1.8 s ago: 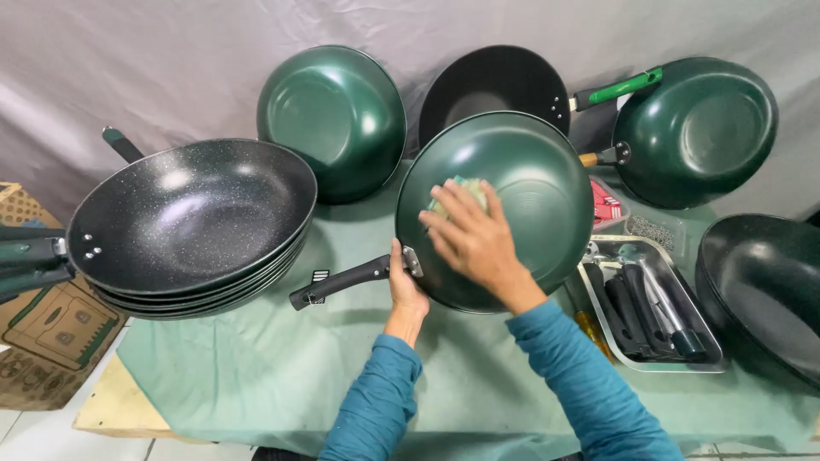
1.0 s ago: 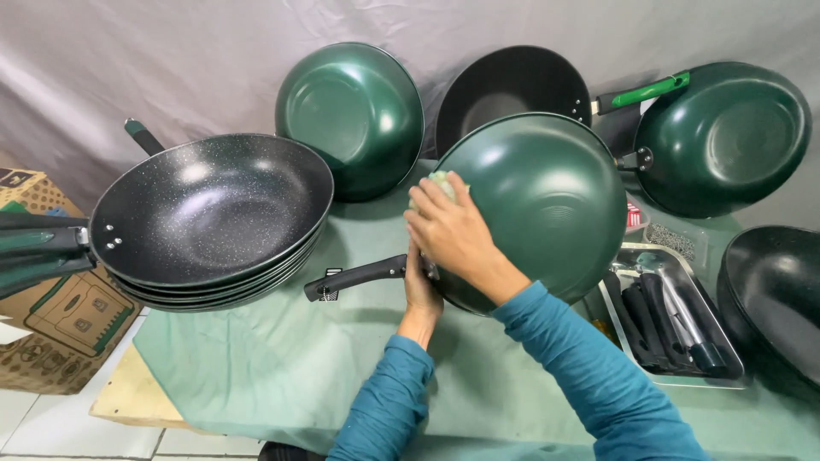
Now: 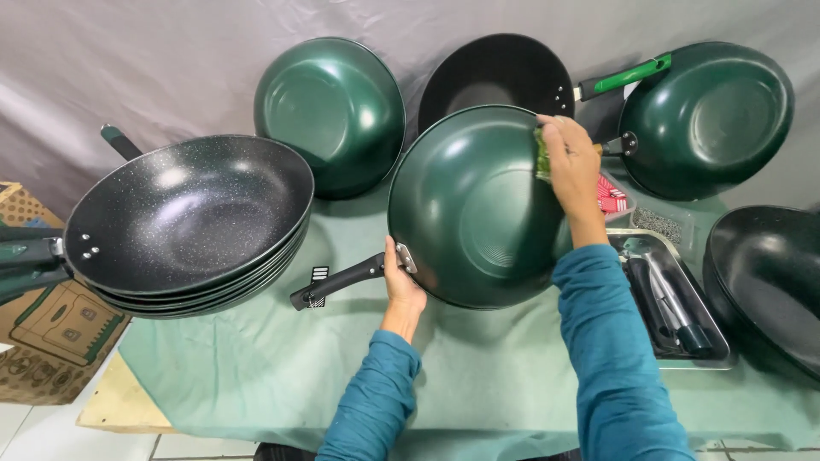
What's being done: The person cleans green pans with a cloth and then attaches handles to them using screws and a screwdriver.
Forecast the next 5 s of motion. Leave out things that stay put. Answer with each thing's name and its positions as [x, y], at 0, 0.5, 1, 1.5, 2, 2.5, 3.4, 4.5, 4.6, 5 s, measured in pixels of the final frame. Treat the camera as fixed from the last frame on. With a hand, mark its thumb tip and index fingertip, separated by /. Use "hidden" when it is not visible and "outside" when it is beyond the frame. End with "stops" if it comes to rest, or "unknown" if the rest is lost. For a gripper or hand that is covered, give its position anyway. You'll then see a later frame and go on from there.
green wok with black speckled interior: [484, 207] [485, 203] [485, 199] [486, 196] [473, 197] [480, 199] [479, 196] [478, 202] [474, 203] [463, 200]
green patterned cloth: [546, 154] [557, 265] [534, 179] [517, 268] [438, 229] [518, 281] [428, 188] [460, 123] [476, 126] [461, 261]
left hand: [388, 244]/[405, 246] [388, 243]/[405, 242] [387, 242]/[404, 240] [388, 231]/[409, 230] [381, 230]/[408, 227] [383, 239]/[400, 240] [371, 220]/[399, 211] [375, 231]/[401, 229] [373, 232]/[400, 227] [366, 233]/[393, 225]
right hand: [547, 125]/[539, 114] [567, 257]/[583, 238] [508, 188]/[510, 163] [486, 295]/[480, 275] [399, 255]/[390, 232] [495, 294]/[520, 264] [366, 218]/[362, 192] [421, 116]/[424, 114] [447, 114]/[450, 110] [413, 276]/[408, 257]

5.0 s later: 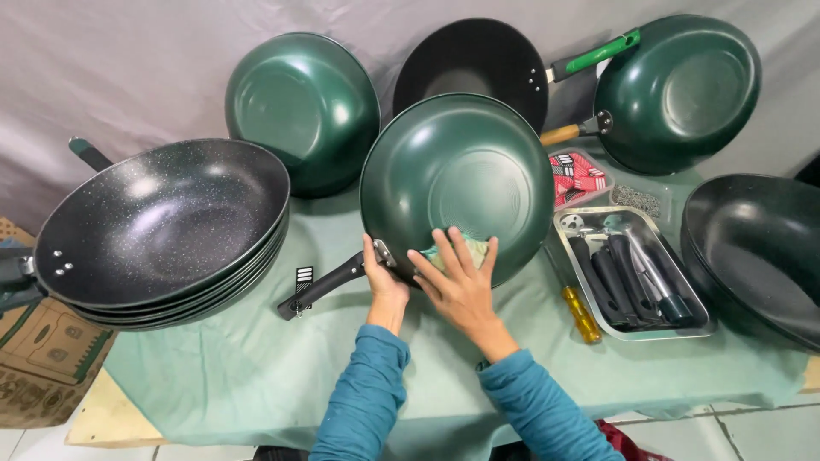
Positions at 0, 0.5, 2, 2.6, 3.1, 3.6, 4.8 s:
green wok with black speckled interior: [457, 192] [464, 187] [468, 192] [536, 319] [473, 295] [464, 238] [475, 240]
green patterned cloth: [461, 254] [558, 182] [571, 152] hidden hidden [545, 319] [579, 287]
left hand: [363, 232]/[389, 222] [374, 243]/[390, 234] [363, 240]/[387, 233] [411, 332]/[424, 332] [387, 334]/[384, 311] [398, 267]/[373, 254] [426, 326]/[413, 299]
right hand: [414, 272]/[408, 254] [573, 146]/[576, 131] [572, 113]/[565, 110] [648, 254]/[633, 229] [565, 292]/[565, 276] [526, 297]/[541, 276] [557, 278]/[570, 269]

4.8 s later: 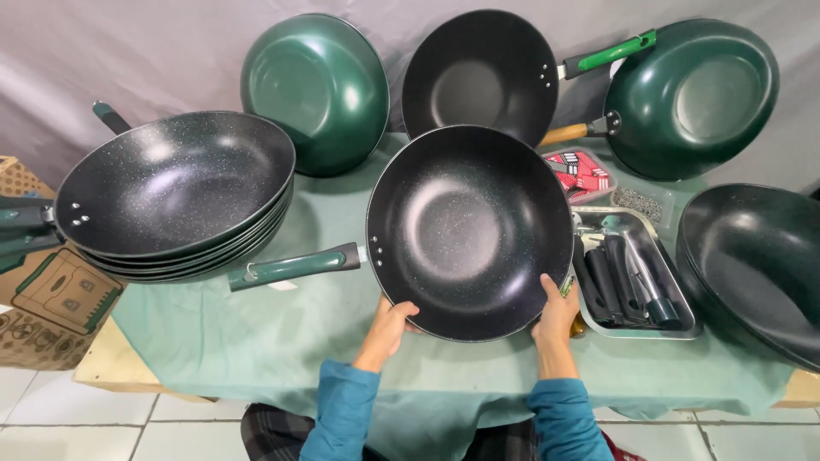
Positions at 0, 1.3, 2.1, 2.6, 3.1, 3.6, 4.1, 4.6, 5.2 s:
green wok with black speckled interior: [470, 233] [488, 206] [479, 206] [476, 203] [482, 199] [486, 198] [484, 201] stops
green patterned cloth: [565, 286] [529, 262] [450, 224] [398, 201] [296, 190] [336, 197] [334, 197] [415, 133] [484, 123]
left hand: [416, 309]/[407, 284] [408, 260]/[399, 221] [400, 258]/[394, 224] [395, 253]/[386, 213] [405, 255]/[392, 217] [362, 275]/[351, 240] [398, 252]/[388, 216] [396, 255]/[383, 214] [395, 258]/[385, 218]
right hand: [544, 275]/[559, 268] [531, 273]/[542, 254] [453, 240]/[443, 233] [390, 220]/[400, 189] [304, 221]/[283, 217] [348, 218]/[324, 218] [342, 221]/[321, 219] [414, 158]/[400, 147] [482, 130]/[494, 110]

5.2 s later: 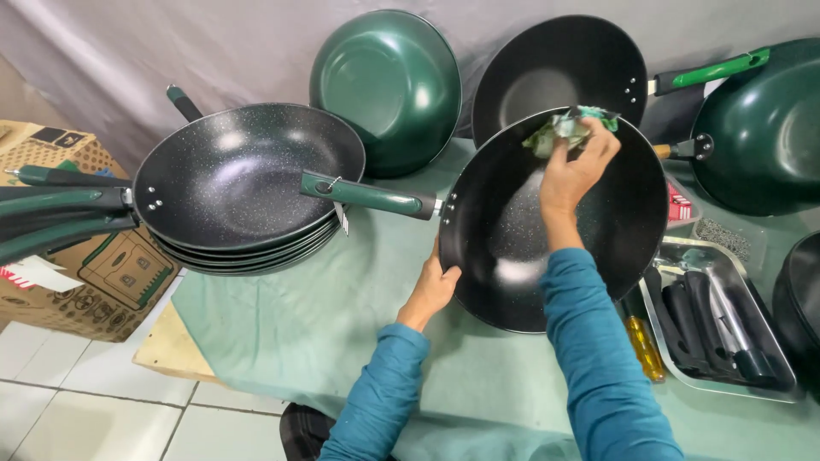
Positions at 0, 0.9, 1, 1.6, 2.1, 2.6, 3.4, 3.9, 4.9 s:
green patterned cloth: [568, 131] [472, 230] [489, 239] [479, 254] [509, 214] [614, 243] [563, 187] [572, 209] [521, 198]
right hand: [563, 138]/[583, 118] [472, 247]/[460, 241] [489, 256]/[477, 252] [477, 276]/[471, 257] [503, 230]/[508, 205] [607, 260]/[595, 245] [548, 208]/[553, 187] [564, 229]/[562, 210] [518, 224]/[508, 208]

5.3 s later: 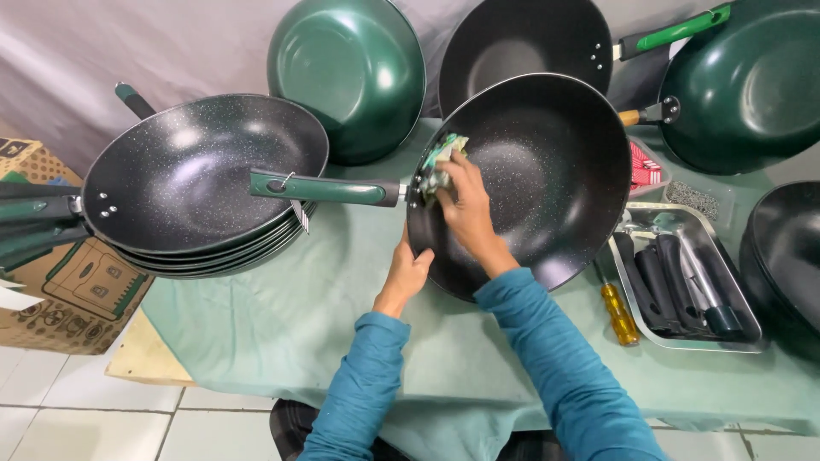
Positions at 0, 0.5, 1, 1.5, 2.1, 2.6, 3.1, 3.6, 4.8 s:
green patterned cloth: [441, 164] [511, 197] [509, 242] [455, 138] [432, 125] [623, 121] [556, 198] [439, 195] [576, 273]
right hand: [438, 187]/[437, 166] [515, 217]/[510, 218] [507, 265]/[506, 239] [444, 154]/[457, 126] [429, 155]/[408, 144] [608, 139]/[604, 117] [554, 239]/[546, 218] [437, 215]/[432, 188] [566, 293]/[559, 271]

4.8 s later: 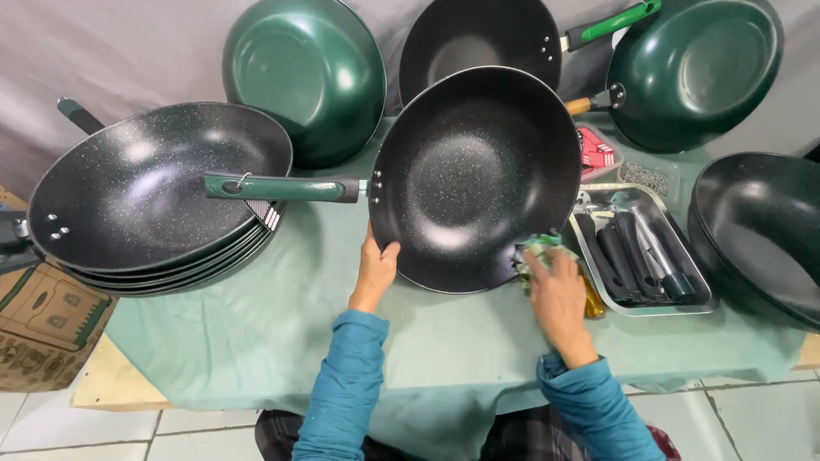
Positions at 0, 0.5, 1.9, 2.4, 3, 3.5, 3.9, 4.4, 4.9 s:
green wok with black speckled interior: [475, 179] [465, 183] [136, 156] [135, 176] [158, 183] [160, 183] [155, 195] stops
green patterned cloth: [541, 256] [562, 264] [551, 279] stops
left hand: [392, 244]/[381, 208] [387, 247]/[375, 211] [87, 258]/[50, 238] [55, 245]/[55, 239] [89, 251]/[115, 252] [85, 249]/[105, 254] [116, 279]/[93, 272] [437, 239]/[439, 229] [681, 249]/[686, 244]
right hand: [534, 276]/[526, 256] [545, 278]/[552, 262] [270, 192]/[293, 151] [252, 183]/[271, 154] [261, 191]/[271, 181] [265, 192]/[288, 175] [297, 195]/[313, 175] [517, 224]/[525, 201] [713, 254]/[736, 243]

